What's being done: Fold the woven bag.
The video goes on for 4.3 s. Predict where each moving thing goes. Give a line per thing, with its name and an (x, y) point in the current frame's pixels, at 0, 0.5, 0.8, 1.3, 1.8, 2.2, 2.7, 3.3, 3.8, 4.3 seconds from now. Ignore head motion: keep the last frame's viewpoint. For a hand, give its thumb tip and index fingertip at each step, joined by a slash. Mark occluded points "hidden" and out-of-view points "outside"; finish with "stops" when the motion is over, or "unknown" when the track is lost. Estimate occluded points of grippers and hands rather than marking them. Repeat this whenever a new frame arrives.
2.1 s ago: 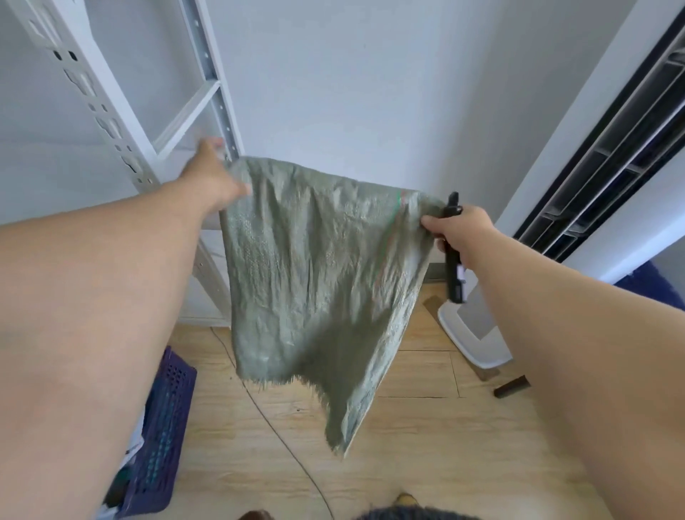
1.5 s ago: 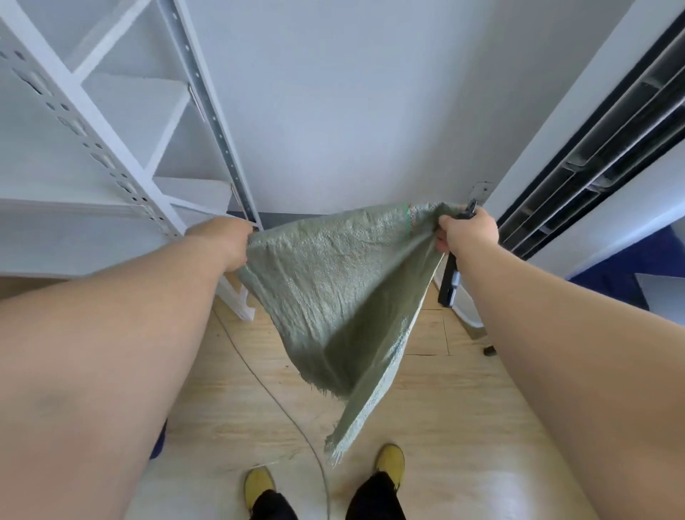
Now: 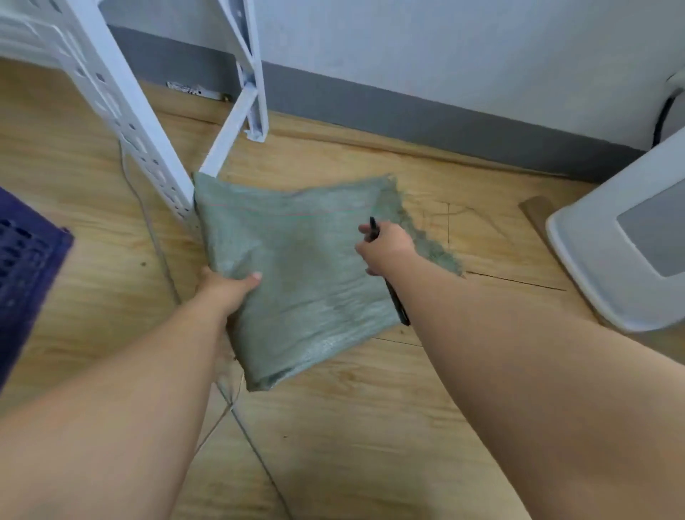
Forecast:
green woven bag: (310, 270) (313, 281) (318, 275) (389, 291) (379, 280) (366, 277) (369, 276) (369, 277) (372, 289) (356, 286)
black utility knife: (387, 277) (378, 355) (379, 369) (396, 401) (386, 394) (395, 402) (416, 372) (395, 373) (423, 393) (381, 333)
left hand: (269, 275)/(219, 269) (243, 327)/(235, 310) (244, 298)/(231, 263) (310, 291)/(350, 271) (309, 334)/(335, 307) (321, 341)/(356, 314) (340, 333)/(365, 298) (348, 324)/(372, 315) (374, 365)/(384, 307) (376, 346)/(377, 338)
right hand: (361, 242)/(359, 230) (361, 330)/(369, 322) (366, 333)/(379, 328) (420, 346)/(405, 369) (377, 356)/(382, 363) (403, 355)/(398, 375) (411, 332)/(426, 339) (422, 322)/(410, 341) (438, 348)/(449, 351) (374, 336)/(368, 310)

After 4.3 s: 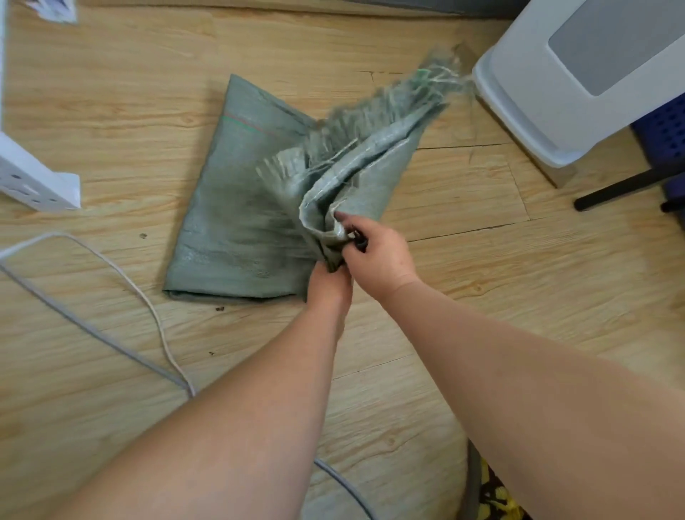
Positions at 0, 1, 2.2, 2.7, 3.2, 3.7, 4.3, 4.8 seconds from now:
green woven bag: (305, 193) (260, 211) (252, 192) (239, 187) (271, 238) (262, 223) (184, 151) (95, 155)
black utility knife: (358, 240) (325, 352) (283, 264) (255, 278) (309, 281) (343, 321) (285, 287) (234, 291)
left hand: (353, 258)/(349, 249) (229, 271)/(165, 232) (261, 303)/(285, 278) (237, 217)/(252, 177) (248, 244)/(262, 203) (244, 245)/(208, 238) (154, 233)/(133, 229) (154, 256)/(135, 238)
right hand: (350, 247)/(332, 218) (290, 294)/(308, 316) (276, 278)/(257, 227) (223, 288)/(238, 258) (291, 291)/(296, 266) (306, 280)/(318, 283) (223, 257)/(243, 235) (183, 262)/(193, 257)

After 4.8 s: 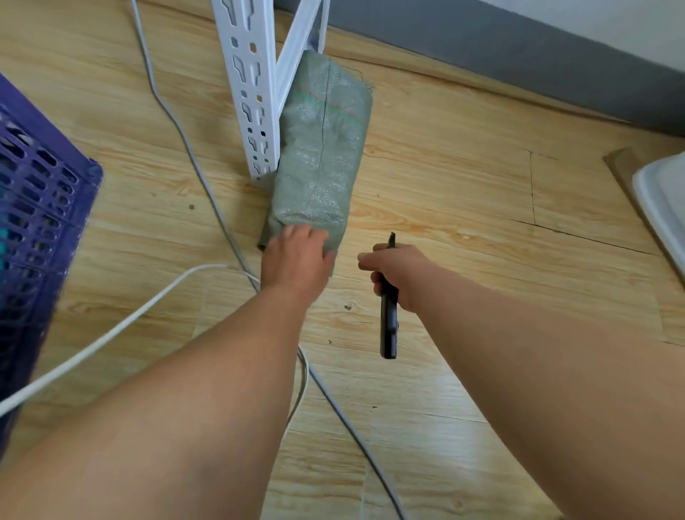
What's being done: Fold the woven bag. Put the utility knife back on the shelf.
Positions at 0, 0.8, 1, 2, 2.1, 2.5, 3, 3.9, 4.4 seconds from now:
black utility knife: (390, 298) (406, 200) (397, 163) hidden hidden hidden hidden hidden hidden
left hand: (335, 247)/(323, 229) (397, 233)/(406, 239) (384, 201)/(394, 199) unknown
right hand: (359, 260)/(369, 259) (397, 182)/(393, 187) (396, 167)/(379, 176) unknown

